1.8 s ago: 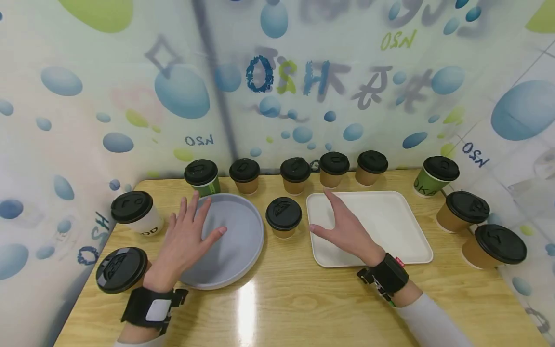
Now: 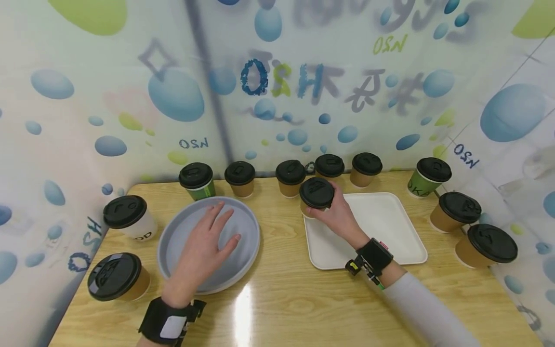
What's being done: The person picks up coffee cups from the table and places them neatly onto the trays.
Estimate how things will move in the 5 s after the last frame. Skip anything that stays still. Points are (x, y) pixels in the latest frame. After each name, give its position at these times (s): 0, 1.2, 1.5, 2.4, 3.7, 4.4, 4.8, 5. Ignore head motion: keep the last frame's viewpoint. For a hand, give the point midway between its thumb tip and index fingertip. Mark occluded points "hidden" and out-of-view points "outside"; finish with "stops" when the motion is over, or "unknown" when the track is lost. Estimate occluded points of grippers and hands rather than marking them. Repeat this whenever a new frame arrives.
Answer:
small brown paper cup with black lid: (365, 169) (365, 169) (365, 169) (365, 169) (365, 169) (371, 170) (369, 180) (364, 184)
left hand: (230, 224) (300, 262) (309, 262) (303, 276) (301, 284) (301, 284) (302, 272) (302, 268)
right hand: (313, 195) (328, 194) (344, 190) (376, 171) (364, 168) (371, 170) (368, 182) (362, 187)

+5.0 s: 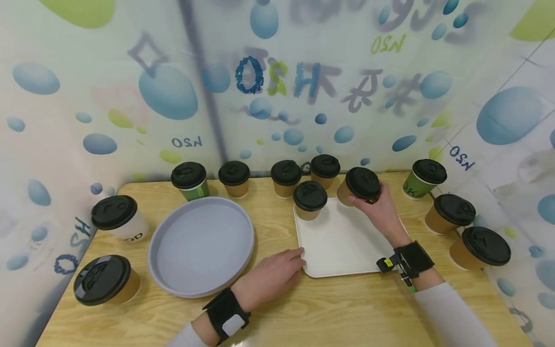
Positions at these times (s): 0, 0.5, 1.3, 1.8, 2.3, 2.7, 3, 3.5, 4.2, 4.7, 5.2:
small brown paper cup with black lid: (360, 186) (348, 195) (343, 199) stops
right hand: (358, 188) (348, 197) (342, 200) (344, 201) (343, 200) (355, 200) (372, 198) (429, 193) (497, 210) (502, 222) (490, 233)

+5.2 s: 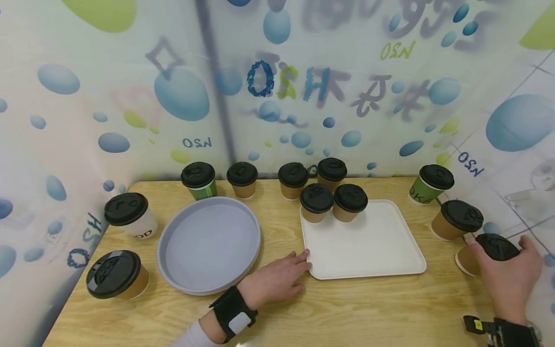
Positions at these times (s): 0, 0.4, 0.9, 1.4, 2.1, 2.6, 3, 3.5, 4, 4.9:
brown paper cup with glossy black lid: (487, 254) (481, 252) (479, 251) (473, 244) (420, 216) (391, 204) (384, 202) stops
right hand: (499, 239) (484, 242) (484, 243) (474, 240) (420, 211) (392, 199) (383, 198) (382, 198) (427, 198) (483, 208)

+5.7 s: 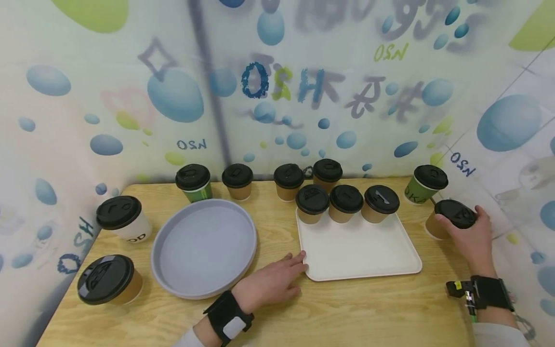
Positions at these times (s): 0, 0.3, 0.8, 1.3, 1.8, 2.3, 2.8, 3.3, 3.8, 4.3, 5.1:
brown paper cup with black lid: (451, 219) (450, 218) (457, 215) (447, 210) (416, 216) (365, 227) (336, 232) (325, 237) (321, 238) stops
right hand: (458, 212) (452, 212) (460, 209) (451, 206) (416, 209) (362, 221) (332, 227) (321, 231) (317, 235) (320, 233) (404, 200)

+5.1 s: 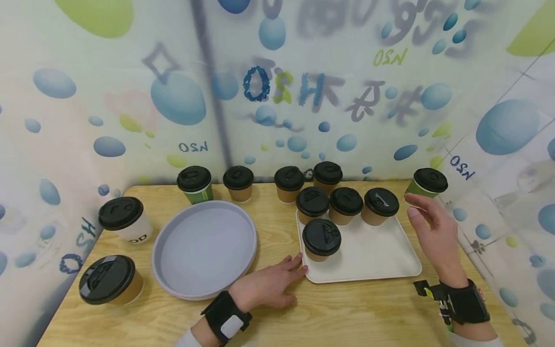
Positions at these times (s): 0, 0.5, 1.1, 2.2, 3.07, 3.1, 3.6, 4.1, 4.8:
green paper cup with black lid: (427, 185) (427, 185) (427, 185) (425, 187) (430, 185) (430, 186) (433, 188) (436, 194) (378, 227)
right hand: (404, 202) (439, 183) (442, 173) (429, 177) (433, 178) (434, 178) (439, 179) (442, 186) (377, 222)

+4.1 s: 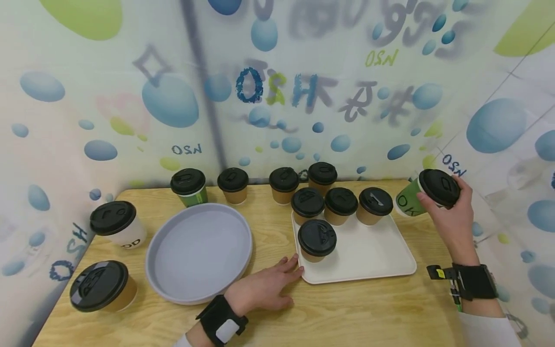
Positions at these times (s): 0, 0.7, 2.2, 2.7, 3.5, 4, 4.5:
green paper cup with black lid: (428, 193) (372, 226) (357, 236) stops
right hand: (435, 185) (371, 222) (363, 224) (355, 171) (315, 163) (311, 170) (315, 164)

